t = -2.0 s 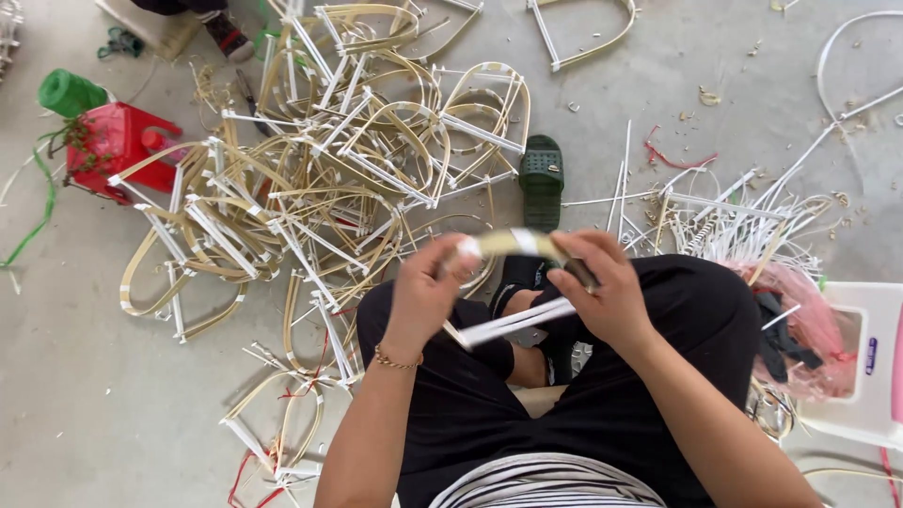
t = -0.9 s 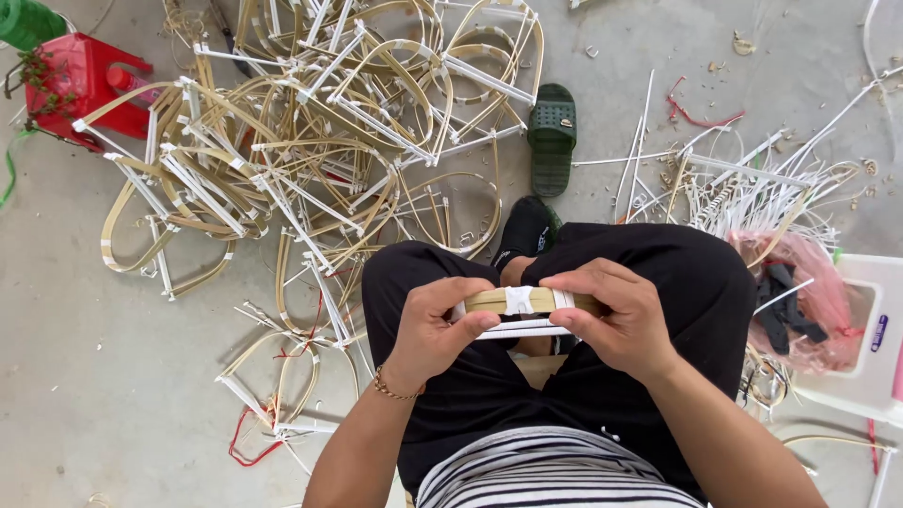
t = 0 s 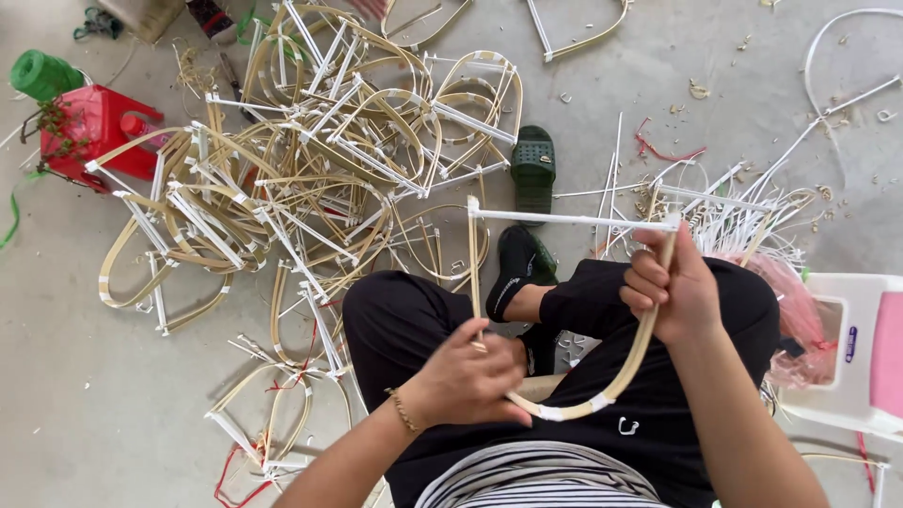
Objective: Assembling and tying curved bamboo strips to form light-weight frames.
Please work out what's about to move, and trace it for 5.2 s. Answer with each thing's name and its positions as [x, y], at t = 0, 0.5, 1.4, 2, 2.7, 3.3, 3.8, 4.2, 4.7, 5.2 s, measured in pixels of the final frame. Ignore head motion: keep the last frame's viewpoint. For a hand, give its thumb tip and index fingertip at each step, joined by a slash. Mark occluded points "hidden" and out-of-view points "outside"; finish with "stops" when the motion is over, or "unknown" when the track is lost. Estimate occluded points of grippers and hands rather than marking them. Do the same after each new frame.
U-shaped bamboo frame with white crossbar: [567, 303] [535, 341] [280, 100] stops
U-shaped bamboo frame with white crossbar: [705, 229] [705, 229] [705, 229] [703, 243] [578, 156] [531, 263] [523, 308] [570, 324] [566, 331] [566, 335]
left hand: [530, 411]/[508, 368] [447, 286]/[430, 256] [458, 298]/[443, 273] [467, 321]/[452, 296] [450, 212]/[501, 198] [419, 243]/[437, 226] [429, 253]/[439, 237] [482, 334]/[461, 285] [502, 375]/[474, 323] [432, 278]/[434, 275]
right hand: [686, 227]/[631, 238] [622, 295]/[617, 317] [691, 282]/[677, 269] [642, 295]/[643, 290] [577, 305]/[562, 287] [600, 375]/[575, 356] [591, 394]/[576, 383] [643, 307]/[627, 276] [634, 314]/[617, 275] [650, 391]/[649, 370]

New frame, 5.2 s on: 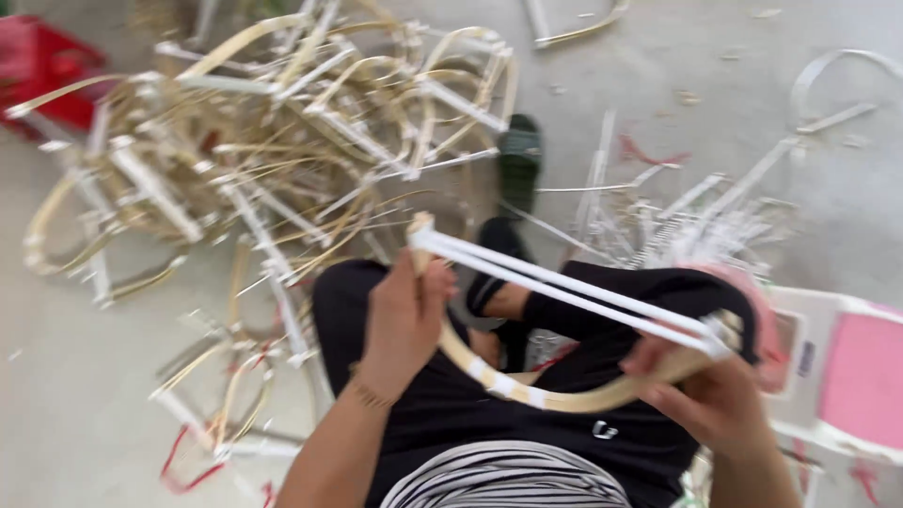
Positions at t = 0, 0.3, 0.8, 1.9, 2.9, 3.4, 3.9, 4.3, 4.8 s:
U-shaped bamboo frame with white crossbar: [564, 332] [560, 352] [442, 365] [494, 349] [534, 307] [519, 302] [503, 245] [533, 302] [515, 291]
left hand: [435, 266]/[436, 263] [443, 268]/[451, 274] [437, 256]/[457, 259] [427, 229]/[407, 197] [514, 317]/[518, 262] [494, 284]/[492, 254] [507, 305]/[513, 275] [503, 292]/[505, 260] [480, 276]/[481, 250]
right hand: [645, 391]/[644, 371] [638, 437]/[618, 388] outside/[543, 473] [556, 497]/[549, 480] [584, 309]/[587, 275] [578, 304]/[576, 278] [558, 289]/[567, 243] [578, 304]/[572, 268] [577, 289]/[572, 266]

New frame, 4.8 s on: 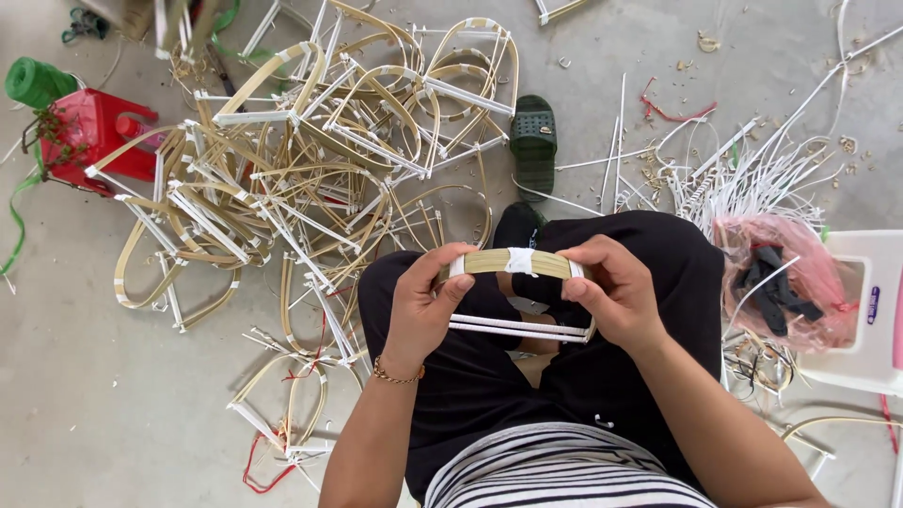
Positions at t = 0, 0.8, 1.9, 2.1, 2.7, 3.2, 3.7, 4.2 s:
U-shaped bamboo frame with white crossbar: [519, 289] [530, 276] [276, 94] [276, 94] [276, 94] [276, 94] hidden hidden
left hand: [471, 278]/[471, 252] [454, 271]/[441, 242] [469, 276]/[445, 237] [485, 299]/[464, 259] [496, 330]/[478, 289] [469, 337]/[446, 303] [430, 297]/[394, 258] [412, 308]/[380, 269]
right hand: [572, 280]/[565, 258] [645, 241]/[612, 225] [632, 327]/[667, 260] [604, 338]/[623, 277] [586, 343]/[596, 292] [594, 339]/[603, 292] [608, 342]/[614, 301] [758, 213]/[767, 161]

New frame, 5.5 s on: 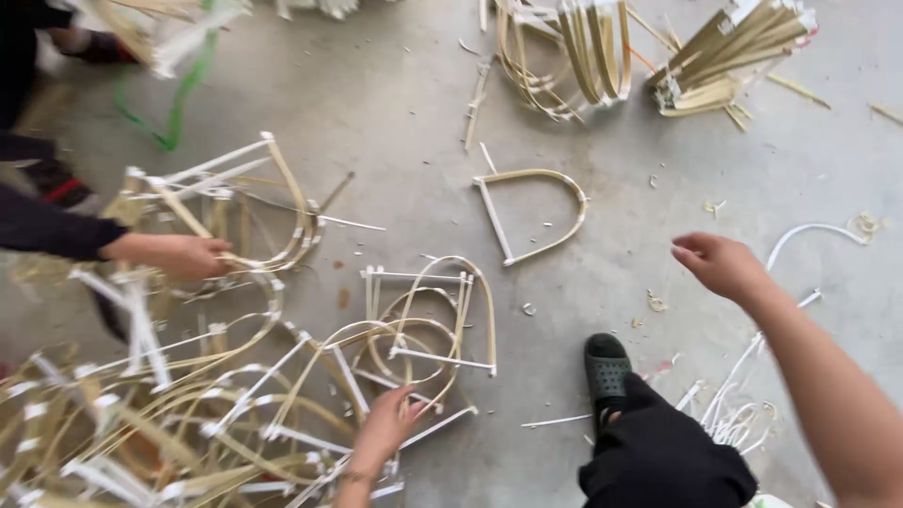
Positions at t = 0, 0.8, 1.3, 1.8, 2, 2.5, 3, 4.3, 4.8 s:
U-shaped bamboo frame with white crossbar: [532, 214] [492, 171] [351, 208] [338, 203] stops
red-tied bundle of bamboo frames: [727, 59] [641, 60] [640, 129] [713, 114] stops
loose bundle of bamboo frames: [564, 56] [564, 56] [564, 56] [564, 56] [564, 56] [564, 56] [459, 63] hidden hidden
left hand: [420, 408]/[412, 391] [504, 300]/[499, 283] [397, 263]/[382, 250] [446, 227]/[400, 199] [442, 239]/[395, 210] [439, 237]/[392, 211] [443, 243]/[395, 217] outside outside
right hand: [670, 260]/[672, 249] [620, 106]/[627, 82] [651, 232]/[660, 218] [612, 111]/[609, 100] [486, 136]/[483, 91] [511, 149]/[507, 121] [509, 144]/[512, 132] unknown

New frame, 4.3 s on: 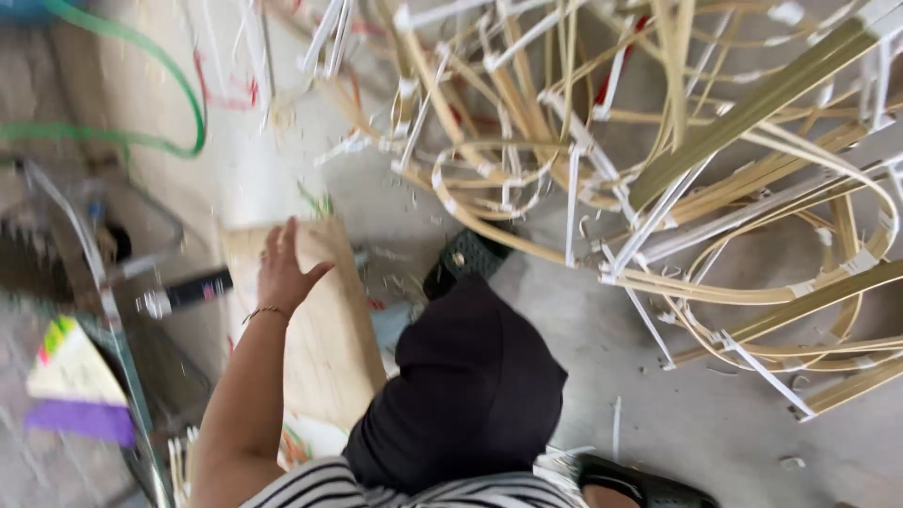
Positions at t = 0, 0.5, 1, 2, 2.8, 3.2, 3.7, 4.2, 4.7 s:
loose bundle of bamboo frames: hidden hidden outside outside [869, 286] [873, 376] [768, 495] [760, 504] [764, 506]
green-handled scissors: hidden hidden hidden [579, 449] outside outside outside outside outside
left hand: [337, 272]/[299, 220] [351, 269]/[344, 232] outside outside outside outside outside outside outside

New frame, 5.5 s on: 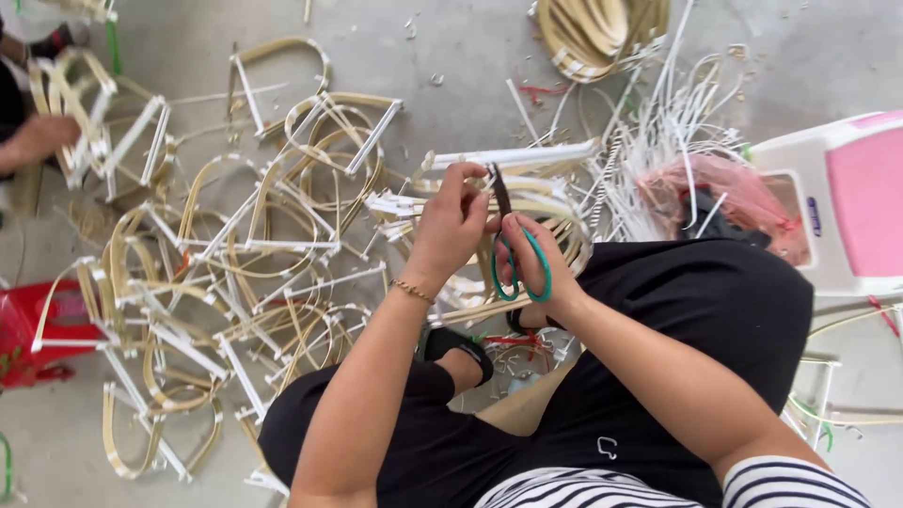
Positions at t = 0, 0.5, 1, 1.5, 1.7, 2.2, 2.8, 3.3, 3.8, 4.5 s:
red-tied bundle of bamboo frames: [600, 34] [600, 34] [600, 34] [600, 34] [600, 34] [600, 34] outside hidden hidden [439, 261]
loose bundle of bamboo frames: [487, 226] [603, 162] [605, 155] [588, 163] stops
green-handled scissors: [512, 240] [583, 196] [571, 202] [513, 240] [568, 181] [629, 128] outside hidden hidden [495, 157]
thin white tie strip: hidden hidden [537, 111] [491, 174] [474, 197] [436, 250] [433, 241] [417, 236] hidden hidden
left hand: [483, 197]/[479, 173] [571, 142]/[570, 121] [554, 119]/[550, 105] [611, 17]/[614, 2] [494, 39]/outside [444, 294]/[438, 263] [469, 298]/[462, 261] [472, 289]/[464, 250] [430, 251]/[408, 212] [421, 279]/[389, 242]
right hand: [505, 221]/[486, 237] [591, 170]/[555, 194] [587, 184]/[554, 188] [503, 210]/[494, 209] [568, 159]/[553, 179] [594, 124]/[613, 93] outside unknown

